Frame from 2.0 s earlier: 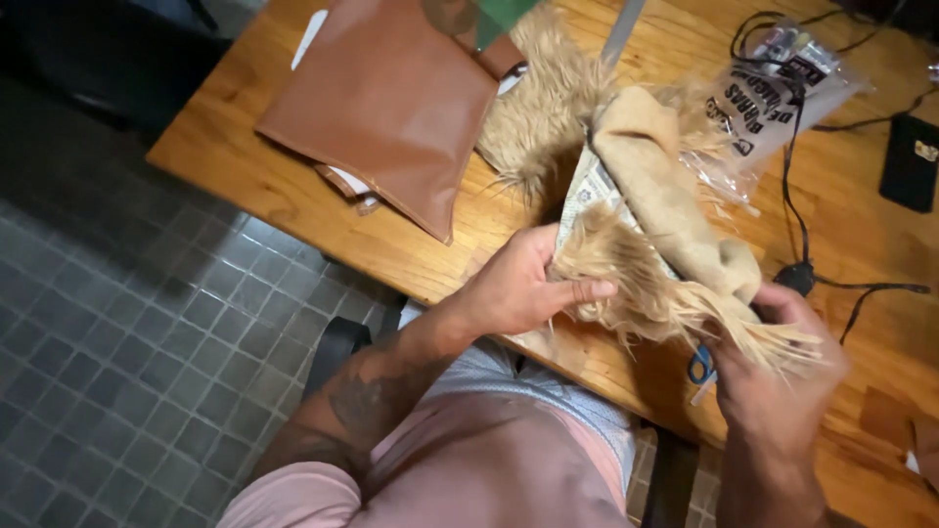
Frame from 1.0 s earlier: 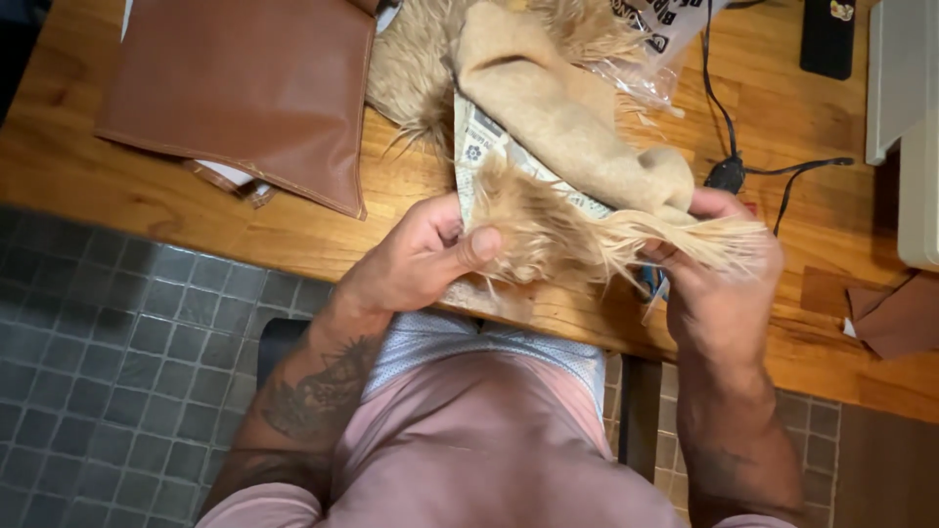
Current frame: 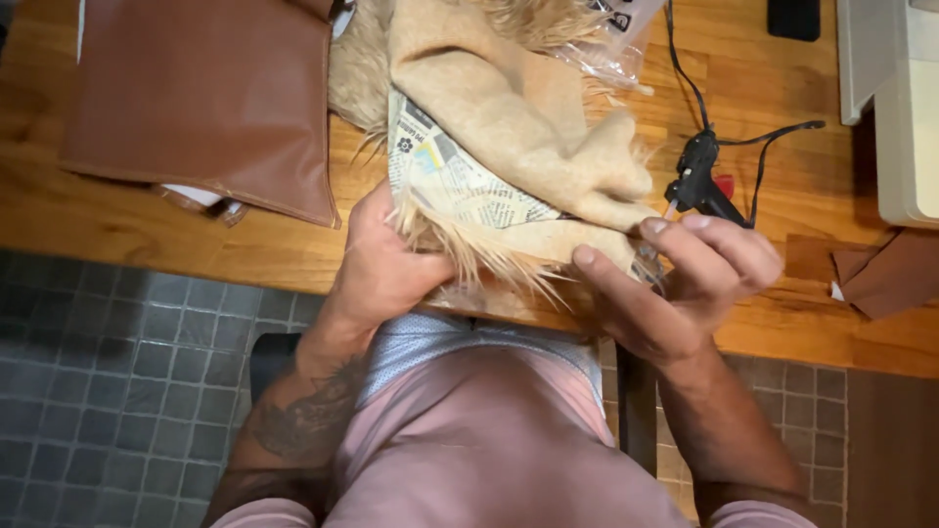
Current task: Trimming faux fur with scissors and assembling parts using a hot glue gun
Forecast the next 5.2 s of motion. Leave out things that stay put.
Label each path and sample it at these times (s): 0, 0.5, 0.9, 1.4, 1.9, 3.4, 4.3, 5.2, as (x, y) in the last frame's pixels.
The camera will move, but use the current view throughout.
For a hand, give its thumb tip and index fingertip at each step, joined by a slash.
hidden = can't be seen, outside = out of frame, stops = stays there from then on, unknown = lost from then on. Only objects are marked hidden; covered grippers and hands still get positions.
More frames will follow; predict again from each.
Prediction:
tan faux fur piece on newspaper form: (506, 139) (507, 141) (505, 136) (501, 149) (493, 149) (480, 144) (487, 122) (544, 126)
left hand: (483, 245)/(455, 189) (440, 198)/(454, 173) (430, 190)/(441, 166) (403, 205)/(410, 190) (412, 204)/(418, 188) (430, 211)/(429, 192) (447, 168)/(436, 143) (512, 209)/(490, 134)
right hand: (574, 277)/(580, 259) (594, 240)/(613, 218) (607, 220)/(613, 172) (565, 261)/(567, 245) (581, 253)/(574, 241) (555, 259)/(701, 97) (572, 224)/(564, 214) (699, 205)/(745, 168)

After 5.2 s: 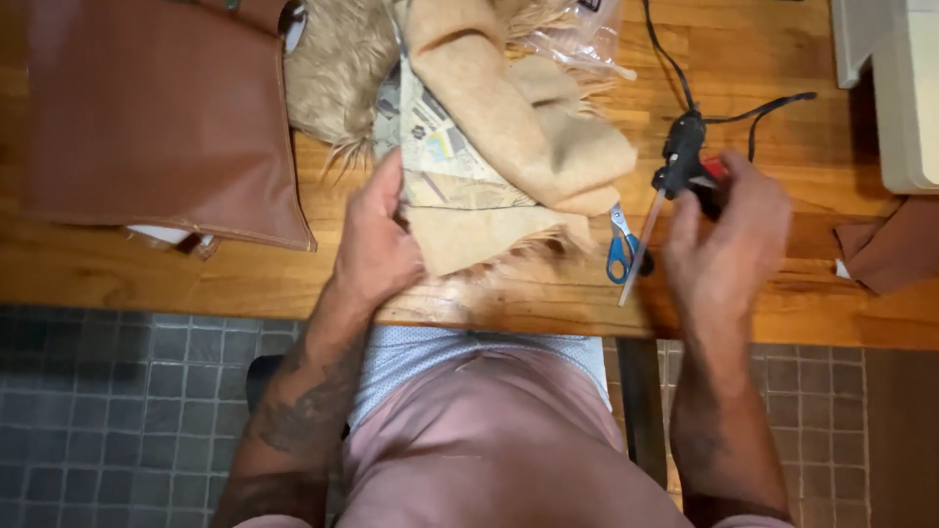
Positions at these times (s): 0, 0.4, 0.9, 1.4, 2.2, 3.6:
tan faux fur piece on newspaper form: (499, 132) (518, 140) (502, 154) (382, 81) (348, 79) (439, 103)
blue-handled scissors: (622, 245) (622, 245) (613, 240) (600, 218) (586, 255) (544, 311)
left hand: (475, 222)/(443, 146) (441, 227)/(449, 235) (451, 241)/(457, 238) (400, 193)/(398, 227) (437, 138)/(410, 102) (472, 194)/(399, 147)
right hand: (677, 194)/(720, 153) (665, 235)/(688, 210) (619, 236)/(621, 219) (612, 253)/(606, 223) (618, 284)/(599, 245) (570, 350)/(560, 311)

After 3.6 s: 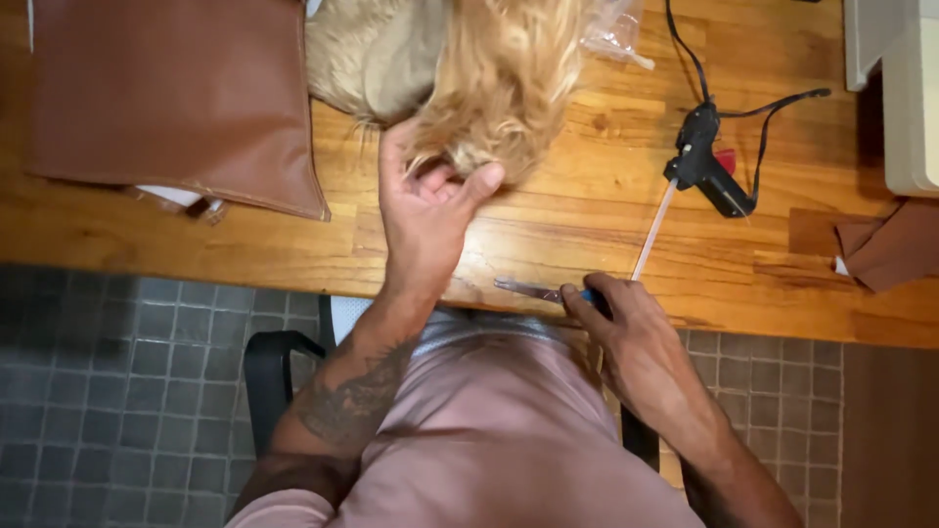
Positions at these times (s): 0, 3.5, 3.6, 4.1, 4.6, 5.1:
tan faux fur piece on newspaper form: (477, 73) outside outside outside outside outside
blue-handled scissors: (558, 295) outside outside outside outside (718, 3)
left hand: (503, 167)/(432, 117) outside outside outside outside outside
right hand: (582, 334)/(573, 295) (754, 39)/outside (734, 31)/outside (768, 62)/outside (729, 51)/outside (734, 39)/outside

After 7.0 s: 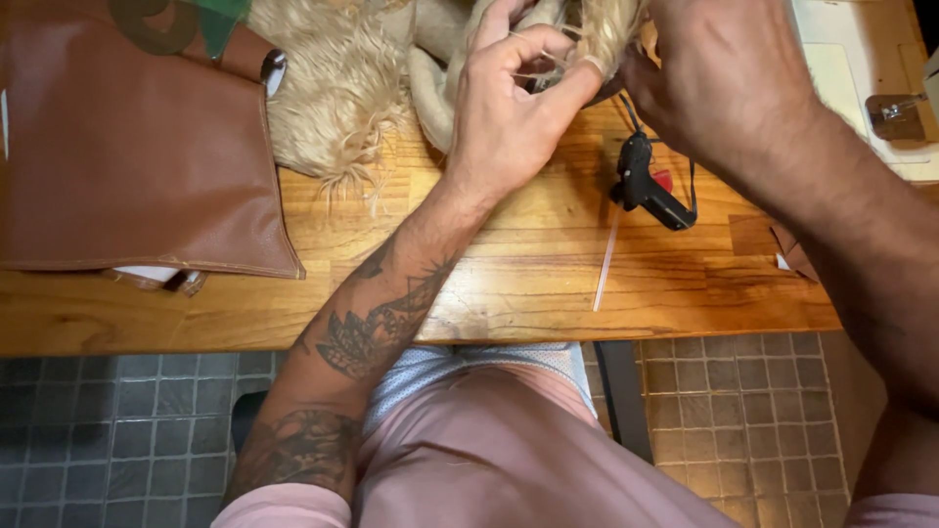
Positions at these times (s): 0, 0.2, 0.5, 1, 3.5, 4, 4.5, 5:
tan faux fur piece on newspaper form: (536, 51) (541, 49) (536, 47) (547, 52) hidden hidden (496, 122) (493, 111)
blue-handled scissors: hidden hidden hidden (614, 24) (622, 113) (615, 97) (578, 32) (592, 18)
left hand: (588, 70)/(578, 71) (591, 73)/(586, 78) (589, 77)/(586, 77) (547, 46)/(539, 70) unknown

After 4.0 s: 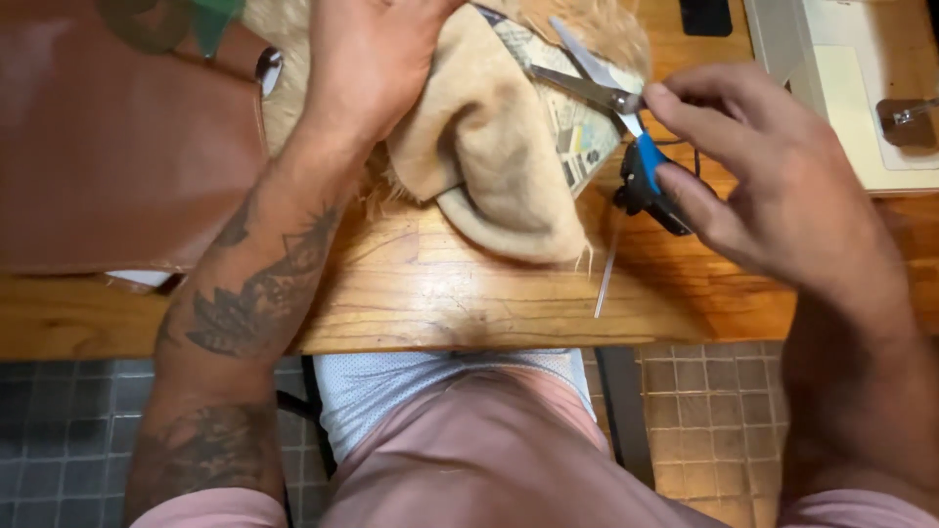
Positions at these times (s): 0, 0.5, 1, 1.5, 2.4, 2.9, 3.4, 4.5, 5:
tan faux fur piece on newspaper form: hidden (499, 129) (496, 117) (510, 106) (515, 113) (516, 112) (535, 128) (483, 163) (459, 176)
blue-handled scissors: (625, 106) (587, 37) (601, 21) (603, 10) (594, 12) (590, 4) (571, 12) (635, 110) (662, 198)
right hand: (662, 168)/(652, 90) (625, 119)/(615, 28) (644, 93)/(623, 15) (642, 79)/outside (628, 73)/outside (634, 53)/(618, 10) (582, 51)/(637, 32) (609, 191)/(624, 106) (614, 295)/(623, 188)

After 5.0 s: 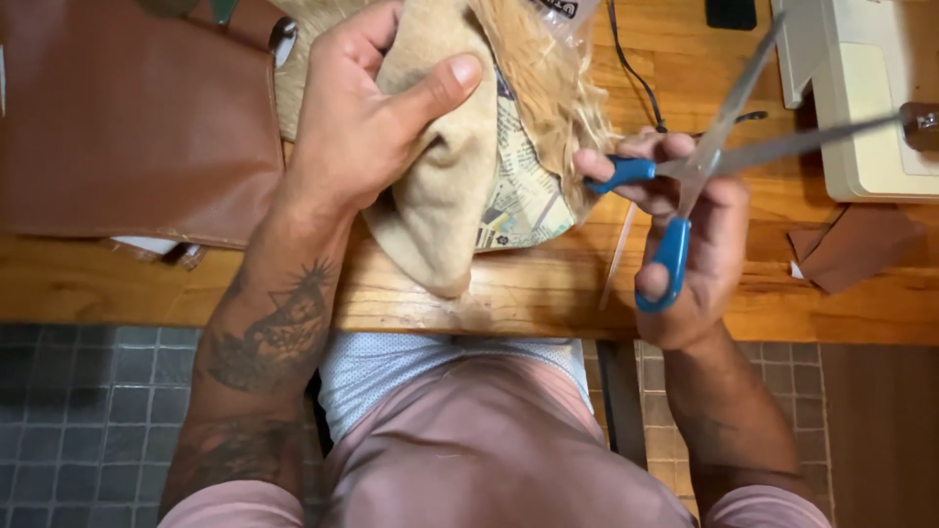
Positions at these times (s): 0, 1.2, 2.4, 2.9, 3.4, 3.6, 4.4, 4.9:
tan faux fur piece on newspaper form: (484, 139) (514, 144) (492, 157) (495, 151) (498, 153) stops
blue-handled scissors: (695, 169) (641, 109) (597, 133) (612, 135) (666, 99) (679, 115) (632, 93) (633, 94)
left hand: (480, 66)/(462, 44) (529, 92)/(534, 43) (533, 47)/(549, 41) (547, 38)/(549, 24) (547, 36)/(537, 36) (539, 32)/(536, 32) (531, 142)/(547, 25) (523, 141)/(541, 26)
right hand: (637, 268)/(653, 158) (585, 158)/(649, 97) (647, 202)/(608, 122) (657, 225)/(615, 133) (705, 182)/(679, 81) (729, 192)/(698, 94) (688, 165)/(650, 68) (702, 142)/(657, 71)

